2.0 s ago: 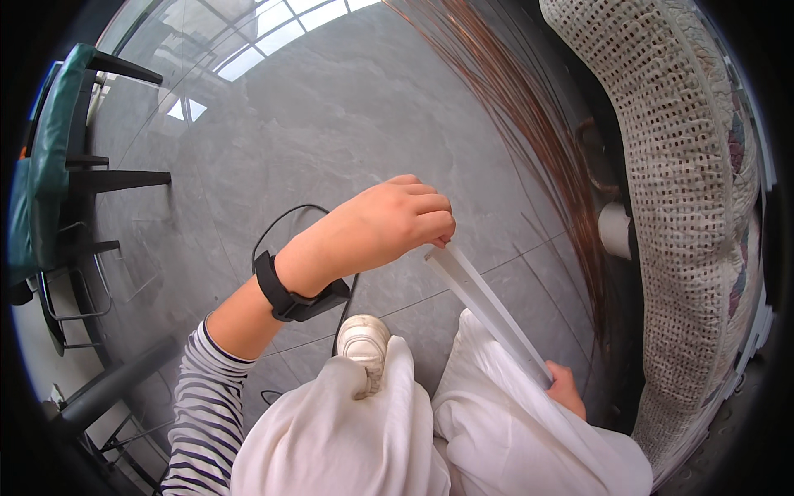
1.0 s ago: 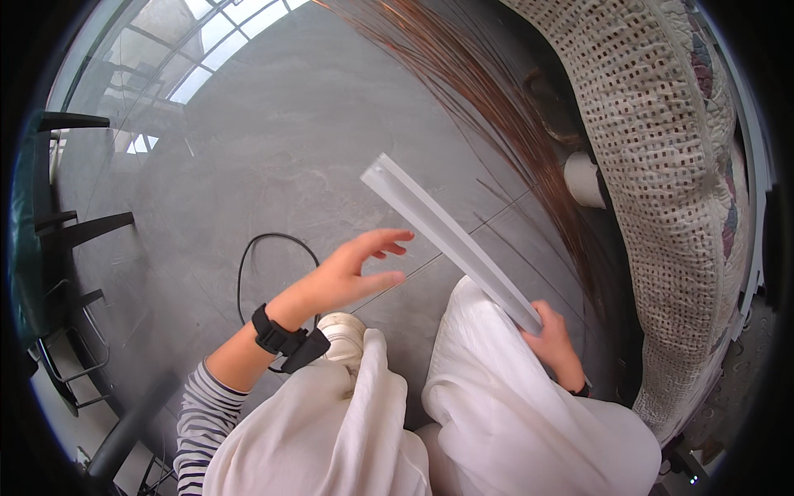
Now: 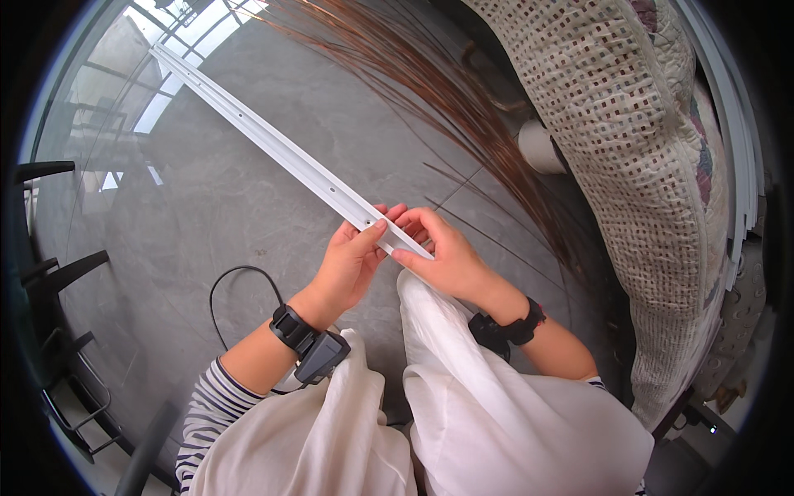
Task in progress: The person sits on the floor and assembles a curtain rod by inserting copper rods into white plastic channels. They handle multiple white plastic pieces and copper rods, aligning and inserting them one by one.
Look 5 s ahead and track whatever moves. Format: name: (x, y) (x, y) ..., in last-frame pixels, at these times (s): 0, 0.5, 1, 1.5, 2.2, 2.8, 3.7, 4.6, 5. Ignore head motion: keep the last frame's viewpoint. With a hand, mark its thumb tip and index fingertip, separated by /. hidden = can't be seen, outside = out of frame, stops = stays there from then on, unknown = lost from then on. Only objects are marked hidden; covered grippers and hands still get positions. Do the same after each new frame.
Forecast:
white plastic channel: (267, 136) (251, 129) (241, 135) (241, 140) (239, 125) (270, 118) (276, 117) (290, 132) (291, 135)
thin copper strip: hidden hidden hidden (492, 254) (463, 236) (408, 205) (412, 194) stops
left hand: (379, 220)/(382, 207) (290, 144)/(303, 120) (276, 158)/(296, 137) (279, 165)/(298, 140) (266, 142)/(285, 114) (263, 113)/(289, 90) (266, 105)/(290, 84) (290, 126)/(307, 108) (296, 128)/(304, 114)
right hand: (398, 248)/(400, 227) (445, 181)/(451, 178) (484, 182)/(490, 179) (511, 263)/(516, 256) (411, 168)/(409, 167) (423, 219)/(405, 220) (429, 205)/(413, 213) (420, 202)/(405, 206) (419, 204)/(404, 213)

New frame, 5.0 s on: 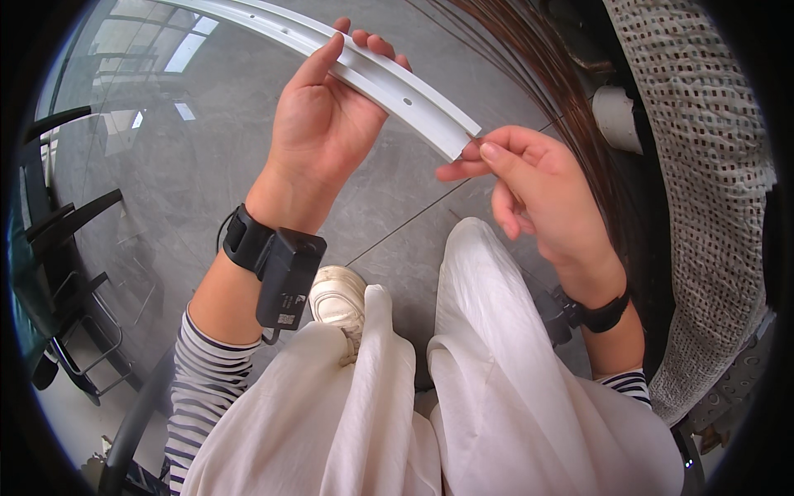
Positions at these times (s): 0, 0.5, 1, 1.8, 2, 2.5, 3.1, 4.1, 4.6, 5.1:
white plastic channel: (326, 48) (328, 58) (315, 55) (306, 65) (305, 64) (301, 64) (304, 64) (306, 61) (308, 80) (301, 79)
thin copper strip: (476, 139) (478, 146) (468, 140) (460, 151) (463, 152) (463, 152) (467, 156) (467, 149) (463, 167) (456, 160)
left hand: (334, 40)/(345, 24) (347, 54)/(350, 34) (339, 60)/(345, 35) (337, 71)/(344, 48) (335, 71)/(344, 45) (332, 69)/(343, 45) (335, 69)/(346, 46) (337, 67)/(347, 44) (348, 86)/(348, 70) (340, 84)/(338, 67)
right hand: (487, 147)/(466, 157) (487, 147)/(469, 163) (476, 139)/(460, 160) (468, 161)/(454, 165) (474, 164)/(453, 161) (479, 169)/(454, 160) (480, 163)/(458, 161) (477, 157)/(457, 157) (469, 172)/(462, 163) (461, 162)/(458, 155)

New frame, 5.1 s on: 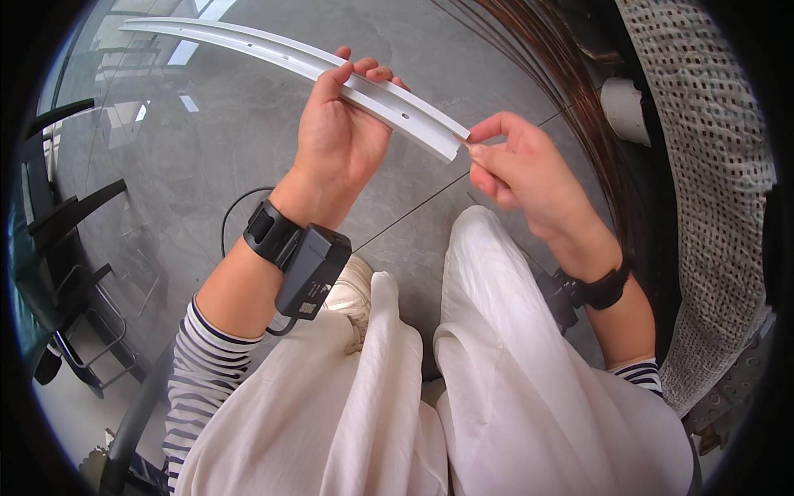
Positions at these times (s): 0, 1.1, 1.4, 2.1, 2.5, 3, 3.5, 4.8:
white plastic channel: (309, 63) (304, 53) (302, 74) (484, 226) (494, 221) (492, 227) (568, 297) hidden
long copper rod: hidden hidden hidden (303, 103) (307, 101) (313, 98) (320, 95) (441, 38)
left hand: (349, 68)/(347, 52) (375, 70)/(382, 52) (399, 123)/(415, 107) (458, 189)/(463, 162) (306, 94)/(352, 75) (300, 56)/(314, 57) (143, 22)/(151, 18) (399, 283)/(416, 271)
right hand: (471, 147)/(468, 141) (566, 47)/(582, 9) (481, 223)/(481, 177) (541, 279)/(551, 258) (546, 289)/(556, 276) (542, 299)/(552, 283) (592, 333)/(598, 321) unknown

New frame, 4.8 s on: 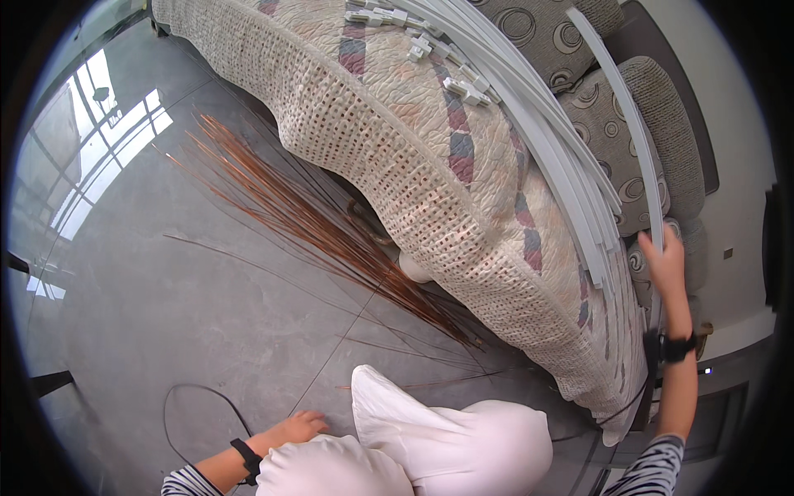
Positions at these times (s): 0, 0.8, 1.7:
white plastic channel: (653, 205) (589, 215) hidden
left hand: (319, 440)/(327, 429) (322, 456)/(328, 447) (313, 464)/(312, 454)
right hand: (642, 235)/(648, 231) (557, 295)/(563, 256) (552, 309)/(560, 264)

